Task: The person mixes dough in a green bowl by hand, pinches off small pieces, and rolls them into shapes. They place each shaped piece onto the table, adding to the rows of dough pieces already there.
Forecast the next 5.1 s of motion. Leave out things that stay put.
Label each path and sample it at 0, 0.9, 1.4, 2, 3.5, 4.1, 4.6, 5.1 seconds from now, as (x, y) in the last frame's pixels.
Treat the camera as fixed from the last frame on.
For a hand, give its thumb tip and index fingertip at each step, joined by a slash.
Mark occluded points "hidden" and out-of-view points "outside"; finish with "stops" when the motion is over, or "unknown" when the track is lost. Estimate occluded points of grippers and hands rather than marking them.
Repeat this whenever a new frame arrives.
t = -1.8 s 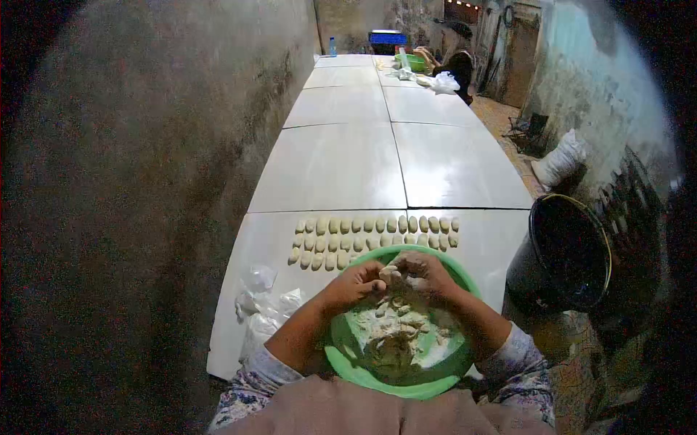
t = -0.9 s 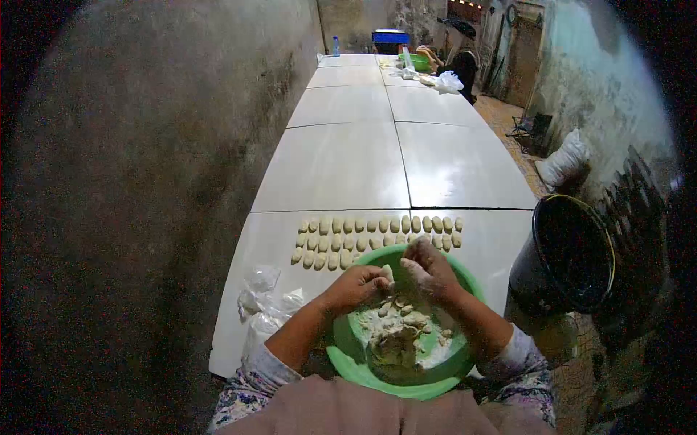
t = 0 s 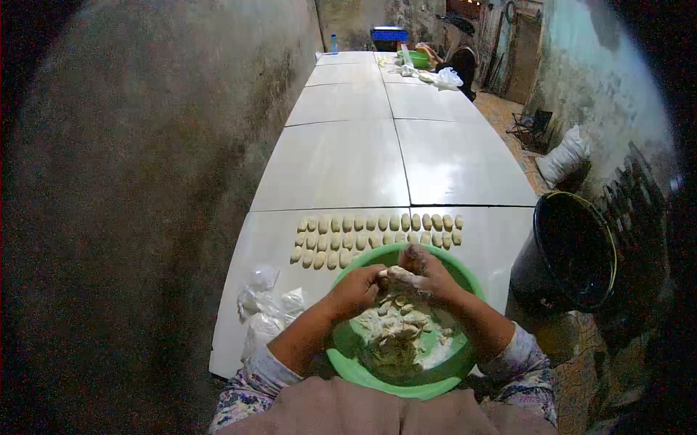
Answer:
left hand: (387, 279)/(391, 275) (382, 264)/(389, 280) (387, 277)/(390, 274) (368, 265)/(394, 273) (385, 272)/(384, 281) (387, 274)/(387, 285) (376, 261)/(387, 276) (379, 272)/(387, 278)
right hand: (392, 270)/(401, 264) (395, 285)/(393, 270) (401, 258)/(402, 255) (395, 283)/(387, 266) (392, 281)/(394, 262) (398, 280)/(400, 265) (392, 282)/(394, 265) (392, 286)/(389, 266)

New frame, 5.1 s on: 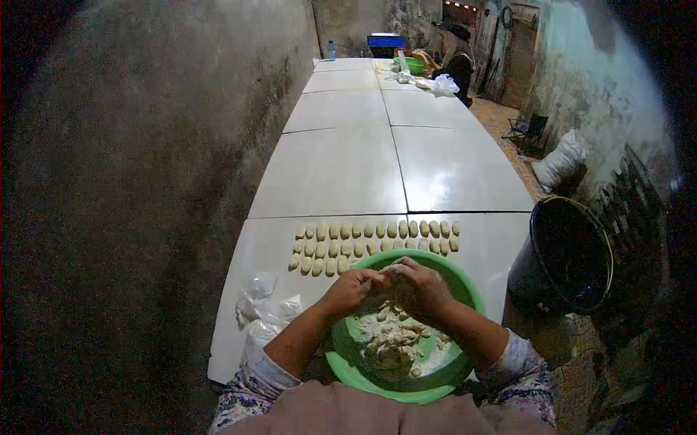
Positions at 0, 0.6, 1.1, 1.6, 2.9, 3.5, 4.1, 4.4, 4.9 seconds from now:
oval dough piece: (387, 274) (383, 281) (387, 280) (387, 282) (390, 287) (382, 289) (384, 286) (388, 287) (390, 294)
left hand: (378, 278)/(385, 285) (380, 282)/(384, 264) (379, 283)/(382, 260) (387, 286)/(399, 286) (392, 290)/(391, 303) (369, 283)/(390, 306) (387, 291)/(389, 300) (388, 294)/(386, 305) (391, 302)/(389, 307)
right hand: (390, 292)/(388, 272) (396, 285)/(395, 261) (391, 286)/(390, 273) (399, 287)/(393, 274) (388, 284)/(396, 286) (393, 297)/(387, 288) (398, 294)/(391, 273) (398, 294)/(394, 284) (393, 294)/(401, 287)

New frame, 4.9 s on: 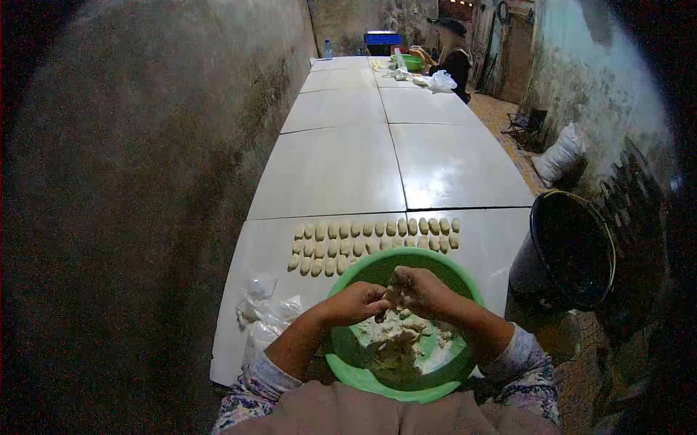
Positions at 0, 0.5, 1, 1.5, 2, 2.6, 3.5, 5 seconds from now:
oval dough piece: (389, 294) (381, 295) (386, 288) (379, 274) (386, 268) (382, 277) (385, 280) (378, 284)
left hand: (390, 302)/(388, 307) (386, 294)/(388, 307) (383, 283)/(381, 302) (374, 276)/(383, 280) (380, 271)/(398, 274) (383, 278)/(389, 284) (387, 284)/(391, 276) (374, 270)/(372, 247)
right hand: (392, 294)/(399, 287) (394, 295)/(395, 287) (400, 295)/(393, 284) (378, 292)/(387, 243) (394, 283)/(395, 262) (386, 286)/(386, 259) (391, 274)/(389, 256) (394, 301)/(382, 278)

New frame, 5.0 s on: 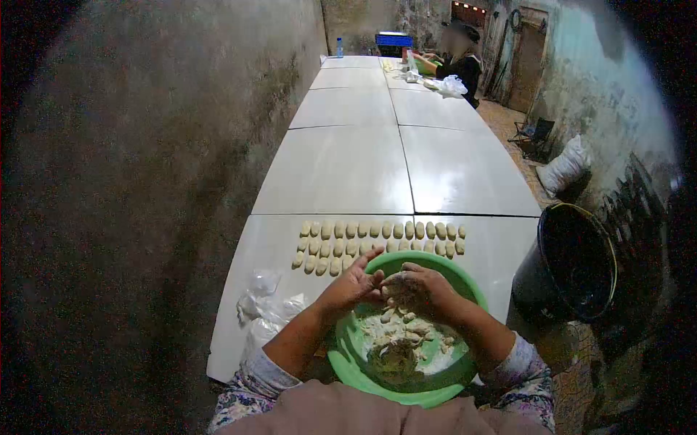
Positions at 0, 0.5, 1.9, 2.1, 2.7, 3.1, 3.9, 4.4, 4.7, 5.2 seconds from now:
oval dough piece: (386, 286) (395, 282) (398, 281) (389, 282) (389, 284) (432, 254) (466, 242) (464, 246) (466, 247) (472, 249)
left hand: (384, 272)/(381, 248) (387, 278)/(376, 246) (391, 286)/(378, 246) (390, 279)/(378, 246) (387, 277)/(379, 246) (381, 271)/(366, 240) (366, 285)/(367, 259) (363, 286)/(365, 261) (361, 282)/(362, 252) (378, 286)/(371, 253)
right hand: (401, 304)/(390, 281) (400, 288)/(396, 274) (422, 258)/(406, 248) (414, 276)/(394, 246) (406, 291)/(399, 271) (436, 260)/(433, 247) (474, 234)/(467, 227) (466, 225)/(468, 224) (449, 252)/(446, 243) (412, 330)/(411, 326)

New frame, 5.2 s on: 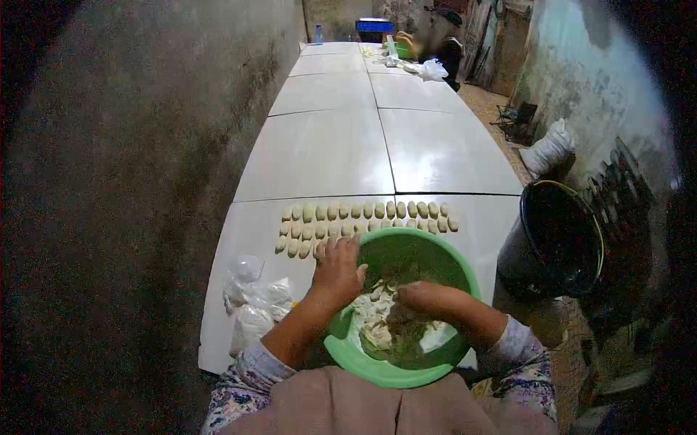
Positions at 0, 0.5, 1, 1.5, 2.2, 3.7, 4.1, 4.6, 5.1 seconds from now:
large floury dough lump: (387, 326) (394, 327) (397, 302) (391, 310) (389, 301) (393, 307) (393, 311) stops
small dough piece: hidden hidden hidden hidden hidden (396, 276) (407, 260) (403, 263) (391, 266)
left hand: (363, 265)/(354, 232) (366, 268)/(359, 233) (396, 300)/(400, 270) (391, 322)/(402, 266) (383, 301)/(386, 287) (387, 300)/(381, 291) (379, 320)/(381, 310) (387, 288)/(386, 279) (384, 284)/(390, 274)
right hand: (400, 309)/(398, 305) (387, 337)/(376, 319) (389, 306)/(388, 303) (393, 315)/(381, 303) (395, 295)/(390, 286) (397, 283)/(400, 270) (410, 264)/(400, 250) (399, 272)/(395, 260) (395, 283)/(388, 256)

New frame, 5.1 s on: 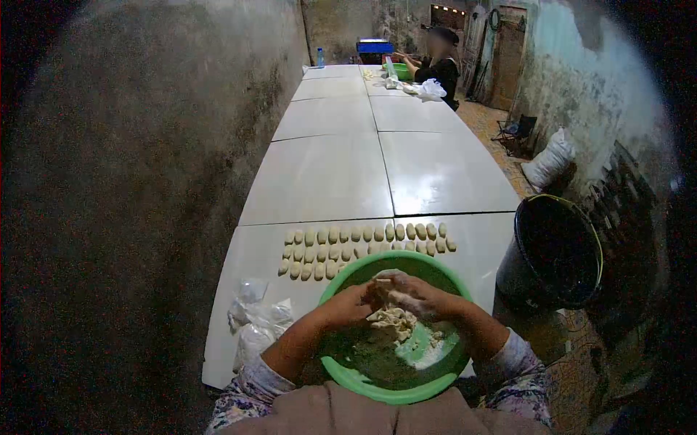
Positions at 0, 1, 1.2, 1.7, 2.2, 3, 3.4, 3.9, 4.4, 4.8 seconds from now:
small dough piece: (384, 287) (377, 297) (381, 299) (375, 309) (375, 296) (381, 295) (374, 299) (370, 294) (380, 301) (375, 296)
left hand: (379, 304)/(385, 294) (376, 301)/(378, 311) (375, 304)/(379, 312) (376, 309)/(380, 315) (381, 295)/(363, 309) (376, 291)/(376, 294) (375, 300)/(381, 296) (377, 294)/(372, 300) (383, 299)/(367, 309) (376, 302)/(384, 288)
right hand: (387, 303)/(381, 278) (386, 304)/(380, 293) (387, 305)/(384, 295) (408, 310)/(408, 304) (395, 317)/(390, 312) (399, 313)/(384, 303) (391, 310)/(385, 301) (391, 326)/(398, 317) (392, 311)/(386, 306) (402, 310)/(384, 302)

